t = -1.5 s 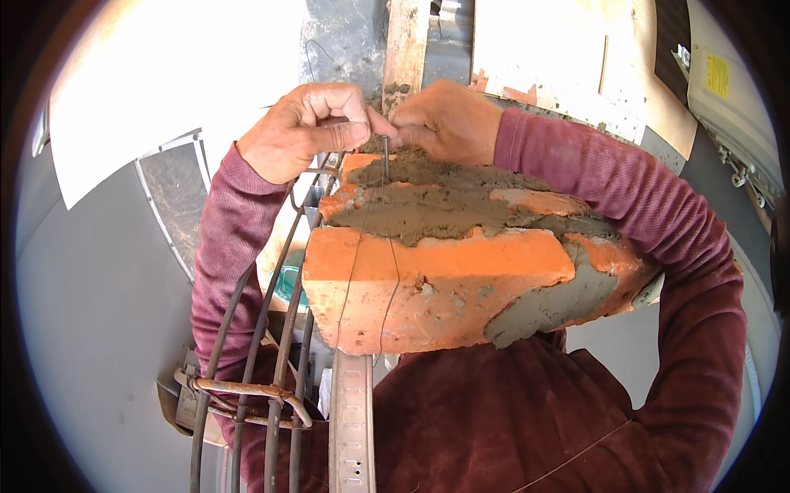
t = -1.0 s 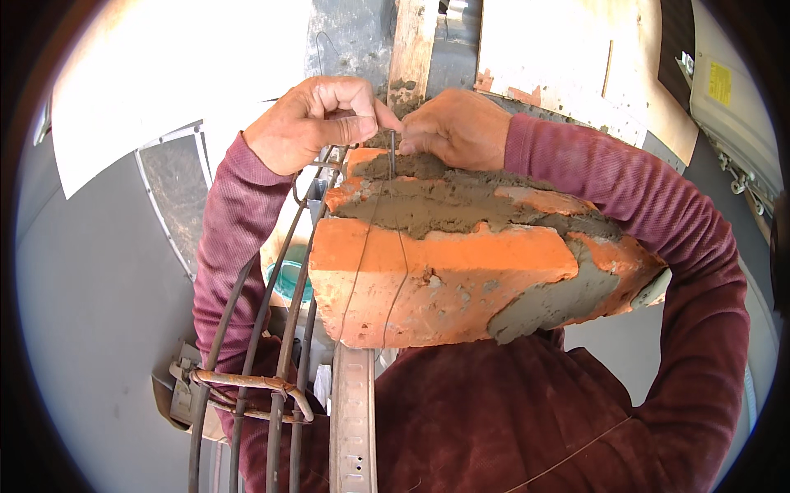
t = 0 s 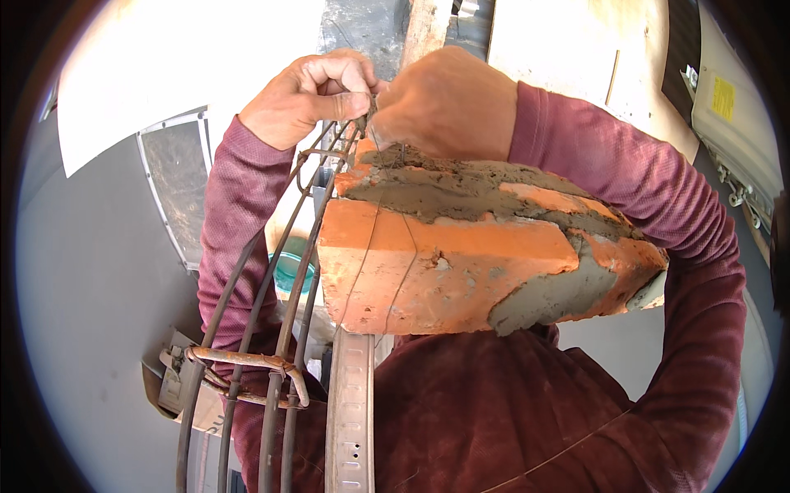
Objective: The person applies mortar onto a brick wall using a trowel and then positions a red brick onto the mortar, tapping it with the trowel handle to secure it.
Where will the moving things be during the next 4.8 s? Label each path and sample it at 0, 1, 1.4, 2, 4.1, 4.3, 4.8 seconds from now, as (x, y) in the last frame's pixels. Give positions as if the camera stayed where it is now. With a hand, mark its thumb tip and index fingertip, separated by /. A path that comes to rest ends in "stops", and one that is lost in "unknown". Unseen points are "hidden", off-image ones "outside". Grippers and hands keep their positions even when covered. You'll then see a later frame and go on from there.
thin tie wire: (385, 191) (388, 185) (388, 189) (389, 190) (372, 204) stops
left hand: (371, 102)/(356, 110) (402, 108)/(400, 112) (404, 115)/(409, 118) (380, 144)/(376, 147) (276, 95)/(287, 76) (200, 193)/(191, 176) (361, 269)/(298, 251)
right hand: (400, 127)/(404, 129) (470, 167)/(461, 166) (474, 167)/(464, 168) (467, 161)/(420, 161) (687, 430)/(703, 432) (582, 437)/(577, 444) (443, 291)/(403, 282)

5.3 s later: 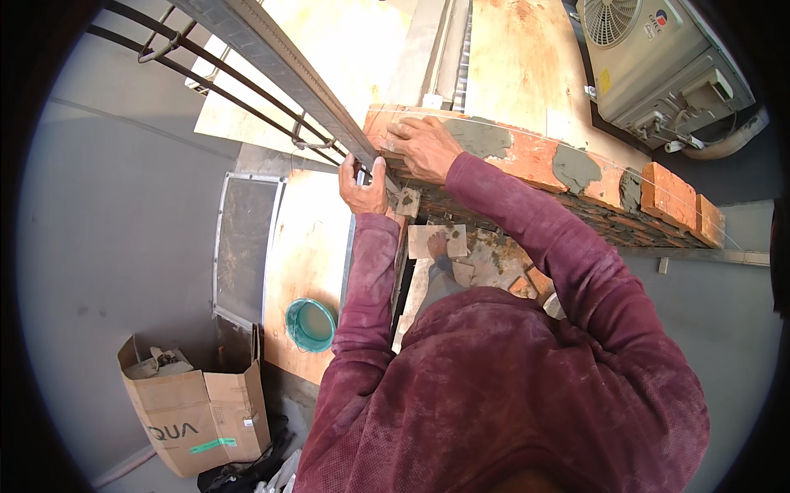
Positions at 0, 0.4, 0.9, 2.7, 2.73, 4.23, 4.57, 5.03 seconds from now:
left hand: (379, 160)/(355, 154) (376, 170)/(359, 163) (374, 186)/(351, 178) (374, 195)/(344, 184) (374, 194)/(345, 184) (378, 190)/(345, 186) (378, 188)/(351, 179) (377, 184)/(347, 173)
right hand: (406, 152)/(390, 140) (487, 226)/(461, 221) (422, 120)/(406, 119) (408, 129)/(414, 132) (408, 129)/(414, 132) (365, 109)/(360, 123) (365, 106)/(361, 118) (368, 61)/(362, 53)

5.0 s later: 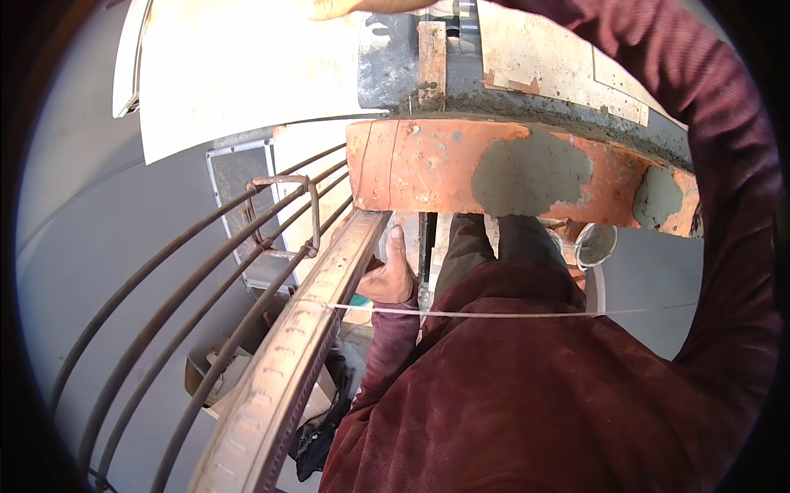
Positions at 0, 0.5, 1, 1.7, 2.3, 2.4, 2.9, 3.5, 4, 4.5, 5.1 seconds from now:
steel trowel with pale handle: hidden hidden (545, 270) (545, 270) (535, 264) (547, 271) (525, 257) (524, 257) (523, 258) (523, 261) (516, 245)
left hand: (391, 228)/(346, 220) (397, 190)/(362, 188) (458, 258)/(446, 233) (424, 290)/(429, 255) (448, 296)/(449, 278) stops

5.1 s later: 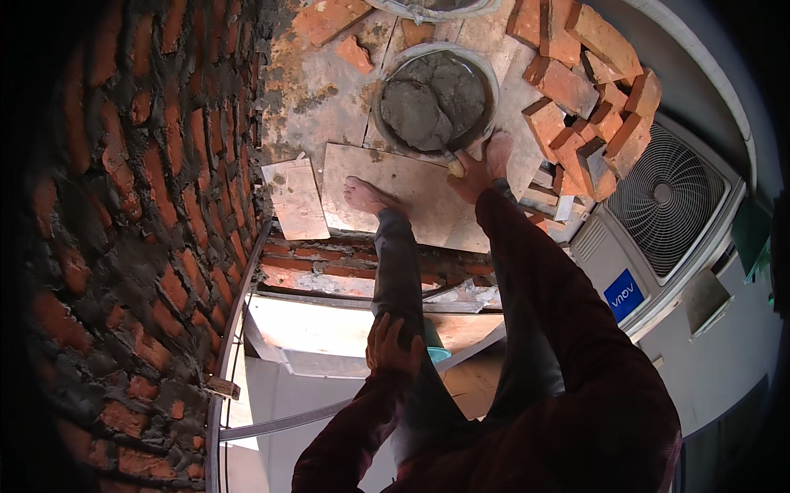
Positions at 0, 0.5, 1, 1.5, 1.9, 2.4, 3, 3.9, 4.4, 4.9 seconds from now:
steel trowel with pale handle: (425, 129) (460, 156) hidden hidden hidden hidden hidden (467, 84) (457, 117) (467, 102)
left hand: (418, 341)/(401, 322) (439, 318)/(413, 301) (413, 302)/(389, 290) (368, 324)/(357, 312) (344, 307)/(340, 294) (333, 280)/(327, 262) (334, 267)/(328, 248) (490, 318)/(464, 297) (481, 321)/(462, 299) (473, 322)/(454, 301)
right hand: (451, 177)/(454, 156) (523, 199)/(517, 177) unknown

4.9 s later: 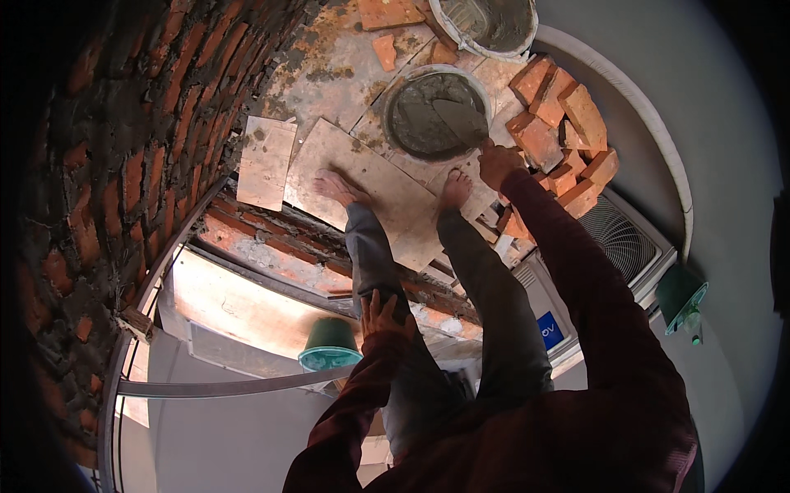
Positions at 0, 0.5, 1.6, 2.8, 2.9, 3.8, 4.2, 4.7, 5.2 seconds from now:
steel trowel with pale handle: (463, 123) (426, 135) (480, 153) hidden hidden hidden hidden hidden (108, 169)
left hand: (410, 319)/(394, 296) (404, 323)/(388, 300) (397, 276)/(368, 247) (279, 277)/(275, 262) (279, 277)/(276, 263) (300, 249)/(307, 254) (304, 249)/(308, 250) (311, 273)/(314, 265) (400, 323)/(378, 288)
right hand: (481, 160)/(492, 152) (425, 153)/(437, 147) (632, 250)/(630, 209) unknown

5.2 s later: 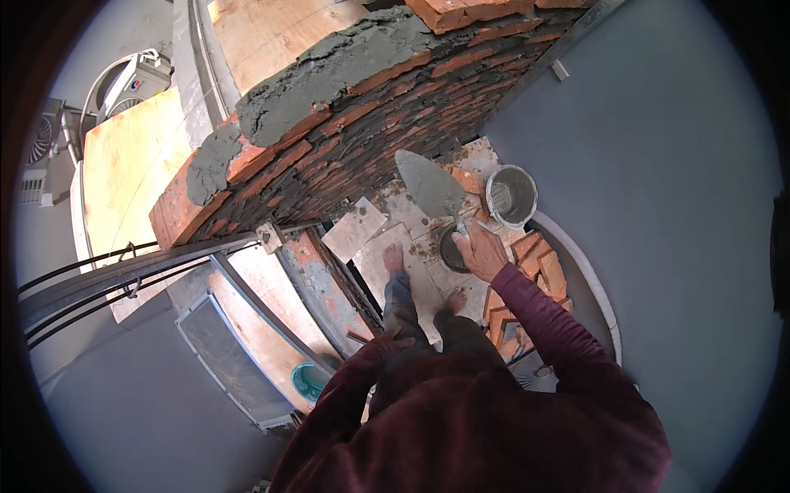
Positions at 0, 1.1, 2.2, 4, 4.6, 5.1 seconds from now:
steel trowel with pale handle: (434, 191) (460, 256) (467, 260) (334, 110) (267, 123) (308, 60)
left hand: (413, 340)/(401, 324) (413, 351)/(406, 336) (403, 346)/(400, 329) (357, 295)/(352, 292) (370, 284)/(373, 281) (352, 294)/(355, 294)
right hand: (456, 236)/(465, 223) (463, 273)/(468, 272) (464, 285)/(468, 280) (391, 146)/(402, 125) (312, 157)/(340, 135) (383, 114)/(363, 69)

